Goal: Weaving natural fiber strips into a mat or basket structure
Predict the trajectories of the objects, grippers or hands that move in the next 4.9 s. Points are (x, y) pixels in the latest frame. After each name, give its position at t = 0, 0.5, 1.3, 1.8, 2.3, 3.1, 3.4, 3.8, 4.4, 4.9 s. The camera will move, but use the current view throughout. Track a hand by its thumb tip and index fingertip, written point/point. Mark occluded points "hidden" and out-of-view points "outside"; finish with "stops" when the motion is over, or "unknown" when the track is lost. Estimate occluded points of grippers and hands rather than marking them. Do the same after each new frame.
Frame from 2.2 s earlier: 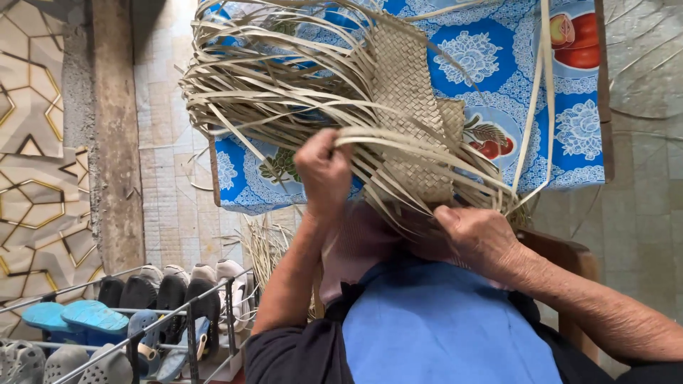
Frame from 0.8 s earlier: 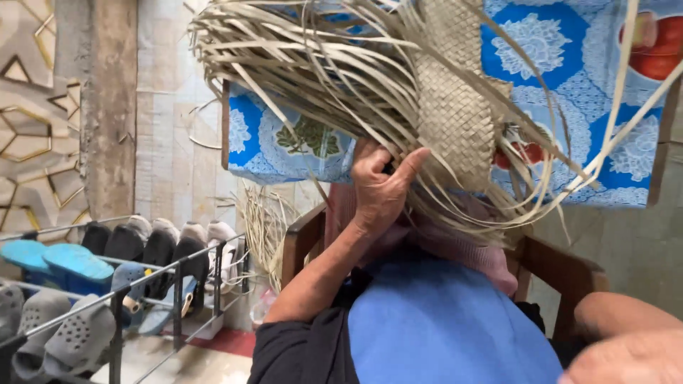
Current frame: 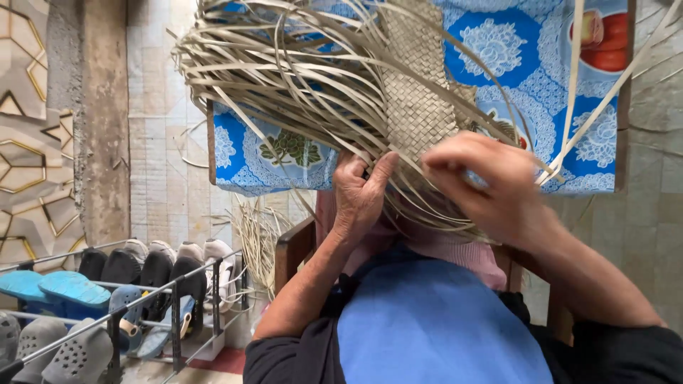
partly woven palm-fiber mat with loose strips: (406, 94) (406, 94) (417, 93) (413, 103) (413, 109) (406, 101) (398, 103) (398, 109) (431, 112) (431, 113)
left hand: (390, 156)/(382, 167) (391, 140)/(379, 142) (369, 164)/(358, 163) (393, 213)/(401, 202) (370, 159)/(354, 159) (364, 164)/(356, 170) (361, 172)/(356, 170) (360, 177)/(356, 182) (383, 188)/(381, 188) (388, 187)/(386, 190)
right hand: (429, 176)/(428, 174) (397, 143)/(378, 127) (383, 239)/(367, 211) (466, 172)/(473, 166) (555, 313)/(540, 313) (391, 188)/(409, 169) (382, 189)/(394, 177) (449, 113)/(457, 89) (464, 115)/(497, 83) (462, 120)/(502, 86)

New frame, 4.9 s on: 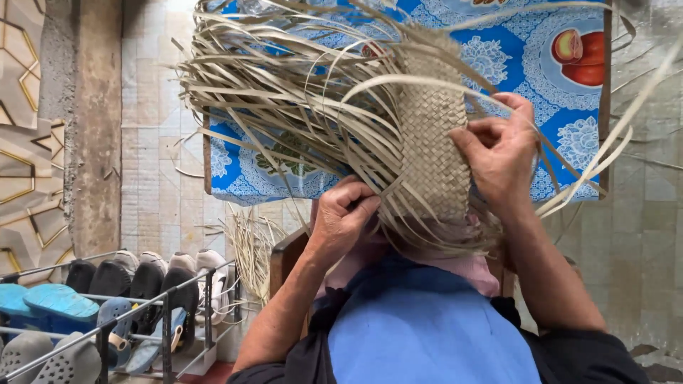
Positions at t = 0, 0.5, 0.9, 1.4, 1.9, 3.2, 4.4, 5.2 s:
partly woven palm-fiber mat with loose strips: (423, 128) (416, 122) (412, 124) (415, 124) (414, 128) (406, 123) (410, 128) (403, 126)
left hand: (383, 199)/(380, 202) (381, 197)/(377, 202) (379, 199)/(378, 198) (379, 195)/(379, 196) (382, 192)/(378, 192) (380, 187)/(384, 195) (386, 189)/(390, 196) (393, 189)/(389, 184)
right hand: (452, 135)/(490, 103) (370, 193)/(371, 188) (369, 190)/(371, 189) (367, 187)/(368, 192) (397, 232)/(404, 226) (386, 194)/(368, 178) (399, 205)/(417, 212) (400, 186)/(388, 188)

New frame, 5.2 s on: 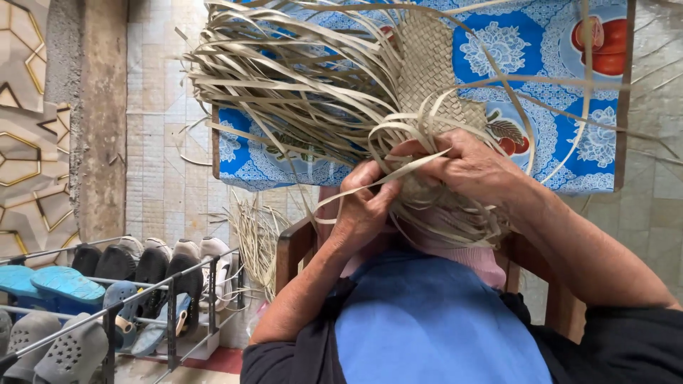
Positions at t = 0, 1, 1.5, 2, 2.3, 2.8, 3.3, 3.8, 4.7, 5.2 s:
left hand: (405, 172)/(401, 167) (394, 171)/(393, 172) (395, 162)/(393, 178) (394, 167)/(392, 176) (413, 163)/(406, 173) (393, 166)/(394, 180) (399, 163)/(399, 170) (405, 158)/(402, 171) (393, 154)/(393, 152) (253, 55)/(258, 66)
right hand: (414, 168)/(400, 170) (391, 169)/(394, 161) (428, 163)/(433, 168) (417, 176)/(417, 175) (412, 160)/(398, 164) (410, 166)/(401, 162) (393, 142)/(388, 144) (446, 166)/(443, 166) (446, 210)/(450, 207) (447, 228)/(455, 221)

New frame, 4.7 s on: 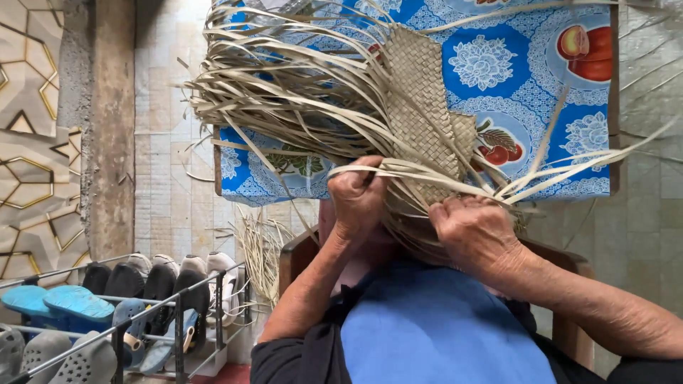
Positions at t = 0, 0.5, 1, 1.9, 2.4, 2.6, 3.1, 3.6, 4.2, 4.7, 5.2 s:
left hand: (386, 167)/(386, 164) (250, 78)/(255, 88) (378, 194)/(366, 202) (388, 161)/(376, 182) (371, 195)/(359, 196) (449, 270)/(444, 271) (380, 190)/(363, 186) (371, 195)/(370, 200) (372, 196)/(370, 201) (382, 193)/(382, 201) (386, 192)/(383, 198)
right hand: (443, 219)/(446, 216) (445, 237)/(453, 230) (446, 237)/(446, 235) (396, 175)/(397, 169) (414, 242)/(408, 227) (424, 166)/(419, 162) (394, 218)/(405, 200) (408, 201)/(420, 176) (424, 114)/(430, 120) (444, 114)/(463, 112) (373, 180)/(375, 180)

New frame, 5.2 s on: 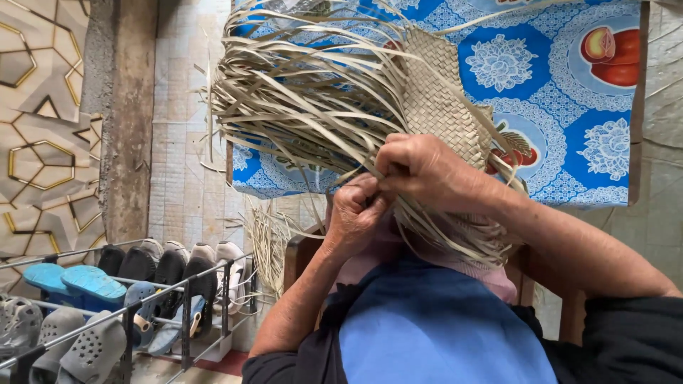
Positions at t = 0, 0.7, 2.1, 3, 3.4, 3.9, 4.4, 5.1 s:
left hand: (395, 191)/(390, 197) (393, 189)/(394, 189) (395, 187)/(398, 182) (400, 193)/(393, 194) (392, 186)/(389, 201) (387, 181)/(387, 200) (393, 186)/(390, 209) (402, 190)/(387, 203)
right hand: (382, 179)/(384, 179) (378, 179)/(382, 183) (424, 207)/(418, 205) (393, 183)/(382, 197) (392, 171)/(383, 174) (407, 203)/(408, 196) (421, 203)/(442, 205) (405, 185)/(412, 203)

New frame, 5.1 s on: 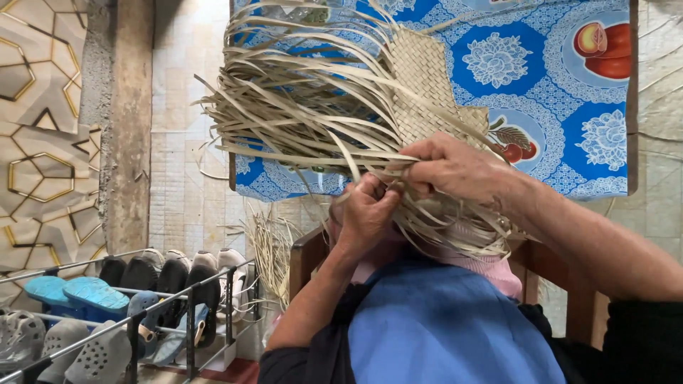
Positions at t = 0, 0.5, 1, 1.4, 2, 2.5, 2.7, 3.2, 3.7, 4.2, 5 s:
left hand: (403, 189)/(389, 203) (395, 178)/(390, 198) (395, 175)/(392, 196) (397, 176)/(392, 200) (410, 174)/(393, 194) (405, 171)/(401, 187) (396, 171)/(393, 189) (396, 170)/(385, 192) (414, 169)/(413, 182) (406, 168)/(394, 182) (320, 140)/(309, 133)
right hand: (407, 182)/(415, 199) (402, 166)/(403, 172) (424, 192)/(418, 193) (430, 186)/(445, 176) (421, 181)/(427, 200) (404, 167)/(392, 168) (403, 156)/(398, 162) (411, 170)/(417, 180) (435, 231)/(452, 197) (469, 199)/(504, 196) (455, 246)/(485, 238)

